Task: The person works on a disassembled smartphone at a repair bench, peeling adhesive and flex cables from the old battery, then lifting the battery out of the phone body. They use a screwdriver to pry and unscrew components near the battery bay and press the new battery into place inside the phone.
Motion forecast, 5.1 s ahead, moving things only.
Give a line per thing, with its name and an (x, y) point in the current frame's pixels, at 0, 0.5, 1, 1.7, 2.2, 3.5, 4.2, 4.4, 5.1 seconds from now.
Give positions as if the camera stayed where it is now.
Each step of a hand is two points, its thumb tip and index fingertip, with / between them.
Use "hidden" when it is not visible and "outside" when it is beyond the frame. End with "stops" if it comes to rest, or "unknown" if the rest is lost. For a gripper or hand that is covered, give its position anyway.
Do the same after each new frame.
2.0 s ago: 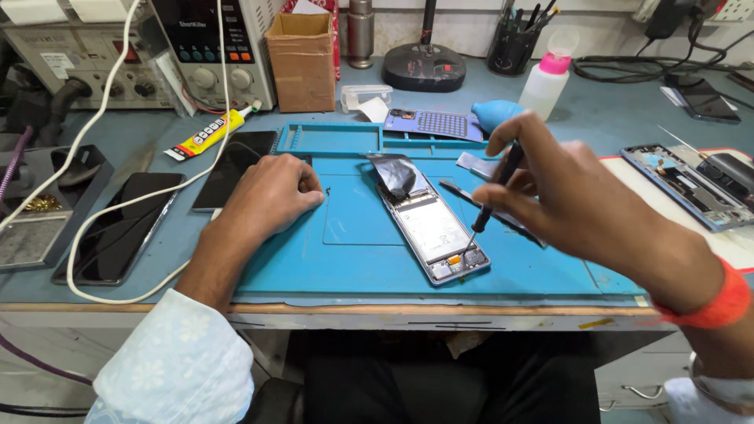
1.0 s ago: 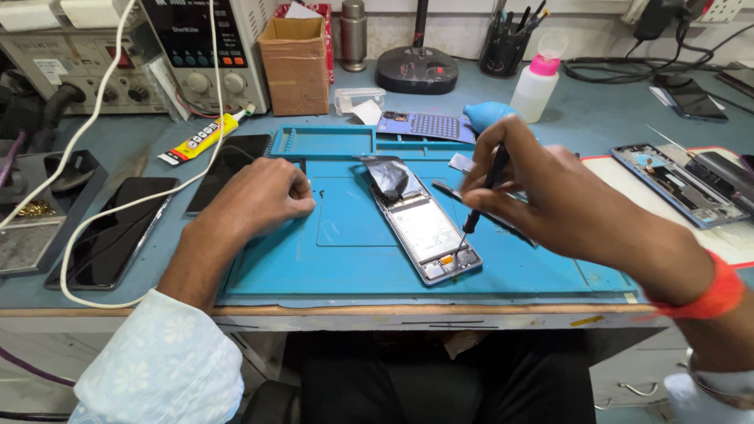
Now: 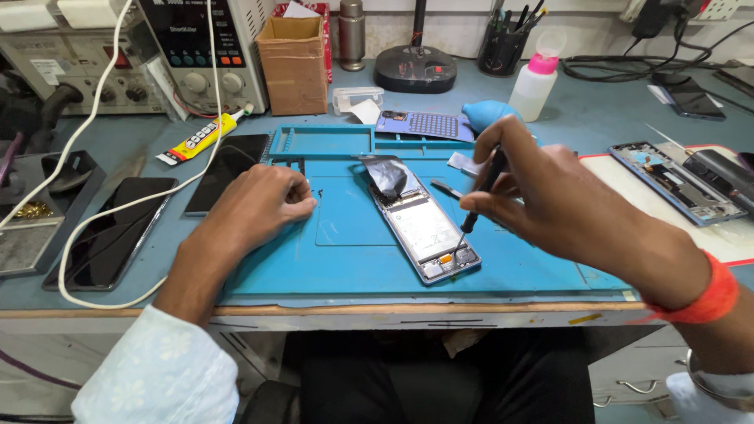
black precision screwdriver: (481, 199) (478, 201) (478, 202) (478, 199) (481, 198) (513, 198) (506, 200) (500, 197) (507, 196)
left hand: (314, 202)/(304, 195) (358, 225)/(357, 206) (414, 256)/(418, 218) (443, 259)/(439, 229) (441, 251)/(437, 218) (459, 265)/(484, 224) (413, 241)/(428, 213) (407, 245)/(418, 222) (414, 250)/(425, 235)
right hand: (463, 201)/(483, 155) (471, 206)/(479, 168) (475, 210)/(491, 167) (469, 209)/(491, 168) (468, 206)/(478, 155) (513, 208)/(516, 153) (496, 200)/(488, 162) (479, 192)/(497, 145) (499, 198)/(505, 153)

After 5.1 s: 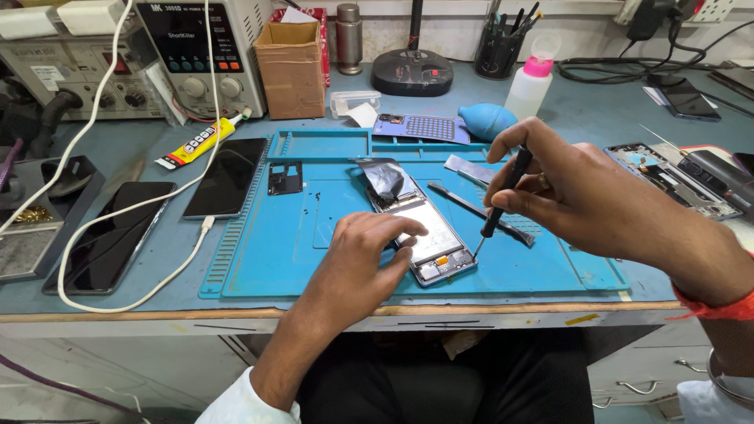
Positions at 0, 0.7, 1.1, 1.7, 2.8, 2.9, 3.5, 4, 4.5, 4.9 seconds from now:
black precision screwdriver: (503, 198) (501, 201) (500, 202) (500, 202) (499, 206) (498, 205) (497, 204) (500, 206) (530, 182) (499, 197)
left hand: (412, 253)/(422, 237) (412, 254)/(422, 238) (412, 254)/(423, 238) (414, 253)/(425, 236) (414, 252)/(425, 236) (414, 253)/(425, 237) (413, 253)/(426, 236) (404, 252)/(425, 236) (407, 258)/(426, 240) (388, 228)/(391, 203)
right hand: (495, 200)/(501, 155) (489, 196)/(503, 155) (487, 200)/(504, 156) (489, 204)/(509, 160) (485, 213)/(487, 175) (495, 203)/(508, 167) (483, 208)/(485, 172) (487, 205)/(508, 163) (518, 187)/(534, 182) (487, 217)/(491, 191)

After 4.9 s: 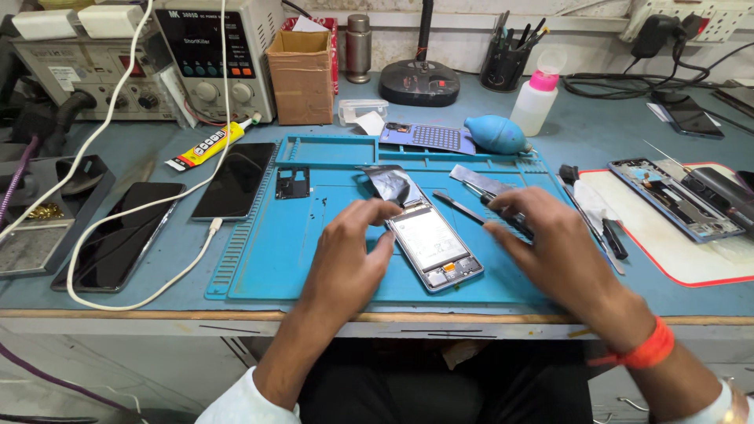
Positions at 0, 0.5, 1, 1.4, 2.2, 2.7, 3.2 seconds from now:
black film flap: (390, 185) (401, 166) (402, 162) (409, 167) (433, 241) (432, 234) (434, 230)
left hand: (392, 235)/(395, 210) (399, 206)/(393, 159) (404, 196)/(370, 111) (401, 199)/(373, 119) (407, 229)/(434, 155) (403, 240)/(419, 233) (408, 247)/(432, 193)
right hand: (490, 227)/(495, 201) (455, 255)/(464, 215) (439, 276)/(453, 220) (440, 272)/(453, 220) (440, 271)/(456, 236) (454, 251)/(484, 251) (483, 225)/(493, 227)

